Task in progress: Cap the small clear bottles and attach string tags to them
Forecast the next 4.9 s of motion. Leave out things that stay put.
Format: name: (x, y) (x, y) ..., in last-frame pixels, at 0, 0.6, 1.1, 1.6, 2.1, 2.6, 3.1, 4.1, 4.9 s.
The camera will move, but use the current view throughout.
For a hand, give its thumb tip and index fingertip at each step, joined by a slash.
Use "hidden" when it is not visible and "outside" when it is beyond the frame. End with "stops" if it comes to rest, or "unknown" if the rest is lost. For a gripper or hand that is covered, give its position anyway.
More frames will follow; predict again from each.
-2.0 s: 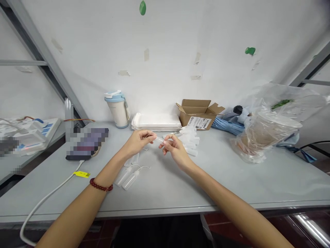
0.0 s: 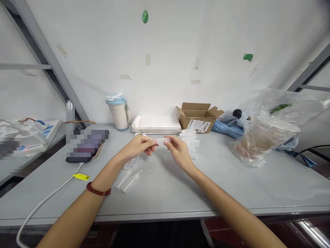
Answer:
small clear bottle with white cap: (161, 141) (163, 145) (161, 144) (163, 147) (181, 131) (182, 135) hidden hidden hidden
small clear bottle: (130, 183) (130, 183) (130, 183) (130, 183) (130, 183) (130, 183) (130, 183) (150, 163) (157, 145)
left hand: (158, 141)/(154, 151) (161, 147)/(159, 148) (161, 143)/(156, 154) (162, 149)/(156, 157) (141, 135)/(140, 141) (144, 139)/(150, 137) (143, 141)/(148, 141) (151, 136)/(148, 138) (154, 137)/(154, 137)
right hand: (165, 140)/(163, 139) (166, 140)/(169, 150) (165, 140)/(169, 152) (164, 142)/(171, 154) (187, 127)/(185, 132) (180, 136)/(181, 131) (132, 220)/(125, 191) (146, 175)/(149, 172) (157, 155)/(155, 155)

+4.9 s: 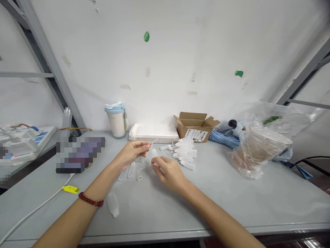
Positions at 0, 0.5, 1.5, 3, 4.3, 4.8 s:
small clear bottle: (154, 156) (151, 157) (154, 155) (156, 155) (160, 154) (160, 153)
small white bottle cap: (151, 145) (149, 146) (149, 148) (151, 151) (153, 154) (156, 152)
left hand: (151, 146)/(152, 146) (151, 149)/(153, 148) (151, 146)/(148, 153) (153, 150)/(153, 149) (158, 157)/(159, 156) (156, 151)/(157, 154)
right hand: (154, 166)/(151, 166) (153, 163)/(155, 164) (161, 153)/(162, 154) (161, 152)/(166, 160) (165, 147)/(166, 159) (163, 148)/(164, 158)

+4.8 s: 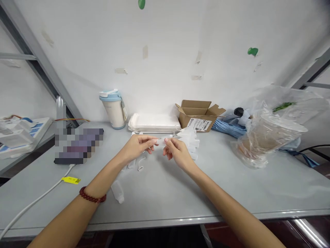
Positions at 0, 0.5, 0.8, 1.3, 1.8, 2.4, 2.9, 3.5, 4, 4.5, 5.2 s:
left hand: (157, 141)/(159, 144) (160, 142)/(159, 147) (160, 143)/(157, 153) (160, 144)/(160, 149) (160, 140)/(156, 152) (161, 144)/(161, 145) (159, 138)/(157, 150) (162, 144)/(158, 148) (162, 143)/(156, 155) (162, 147)/(159, 149) (159, 141)/(155, 151)
right hand: (165, 138)/(166, 148) (167, 136)/(166, 148) (164, 139)/(164, 144) (163, 142)/(167, 150) (164, 140)/(167, 138) (167, 137)/(172, 151) (166, 140)/(165, 142) (166, 138)/(166, 145) (167, 136)/(172, 149) (166, 138)/(168, 148) (165, 143)/(165, 147)

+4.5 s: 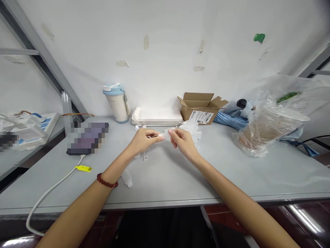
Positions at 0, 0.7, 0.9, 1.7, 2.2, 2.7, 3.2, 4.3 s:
small clear bottle: (167, 135) (166, 134) (165, 137) (165, 137) (172, 131) (176, 132) hidden hidden
small clear bottle: (126, 177) (126, 177) (126, 177) (126, 177) (126, 177) (126, 177) (126, 177) (148, 164)
left hand: (165, 138)/(162, 140) (162, 132)/(159, 142) (164, 138)/(162, 139) (163, 136)/(160, 145) (148, 157)/(146, 156) (149, 157)/(146, 158) (157, 139)/(154, 143) (156, 134)/(153, 137)
right hand: (169, 130)/(170, 139) (168, 134)/(168, 138) (168, 134)/(173, 143) (166, 132)/(171, 145) (176, 131)/(174, 129) (180, 134)/(175, 131) (135, 193)/(126, 177) (144, 177)/(142, 172)

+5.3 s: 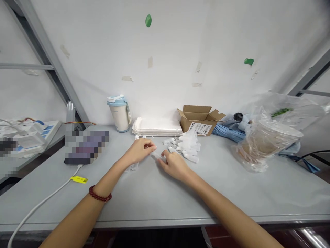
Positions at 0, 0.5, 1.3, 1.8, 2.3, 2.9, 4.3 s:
small clear bottle: (157, 156) (158, 154) (159, 153) (161, 154) (160, 154) (162, 150) (163, 151)
left hand: (156, 147)/(155, 151) (156, 147)/(154, 151) (158, 147)/(155, 150) (160, 149)/(161, 150) (160, 152)/(161, 152) (161, 150)/(162, 151) (139, 139)/(140, 136)
right hand: (160, 159)/(162, 158) (161, 157)/(163, 155) (161, 156)/(163, 153) (159, 159)/(162, 156) (159, 159)/(160, 156) (161, 155)/(159, 147) (160, 154)/(160, 149)

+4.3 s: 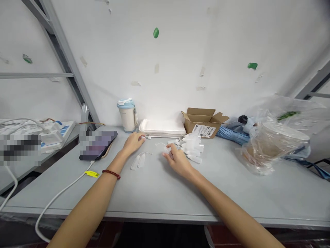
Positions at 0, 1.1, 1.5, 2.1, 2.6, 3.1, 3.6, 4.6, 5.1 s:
small clear bottle: (167, 151) (165, 149) (166, 149) (164, 148) (166, 148) (165, 148) (166, 148) (167, 146) (161, 157)
small white bottle cap: (149, 137) (162, 145) (162, 146) (159, 144) (161, 145) (160, 147) (161, 145) (161, 144) (160, 149)
left hand: (145, 139)/(146, 136) (164, 148)/(163, 145) (164, 148)/(162, 145) (162, 143)/(161, 144) (163, 146)/(161, 142) (164, 143)/(159, 145) (164, 148)/(161, 143) (164, 141)/(162, 151) (164, 148)/(161, 149)
right hand: (165, 153)/(165, 148) (164, 154)/(164, 148) (166, 152)/(167, 147) (168, 151)/(170, 150) (169, 150)/(172, 149) (170, 151)/(171, 150) (168, 149)/(173, 148) (170, 148)/(172, 146) (170, 149)/(167, 152)

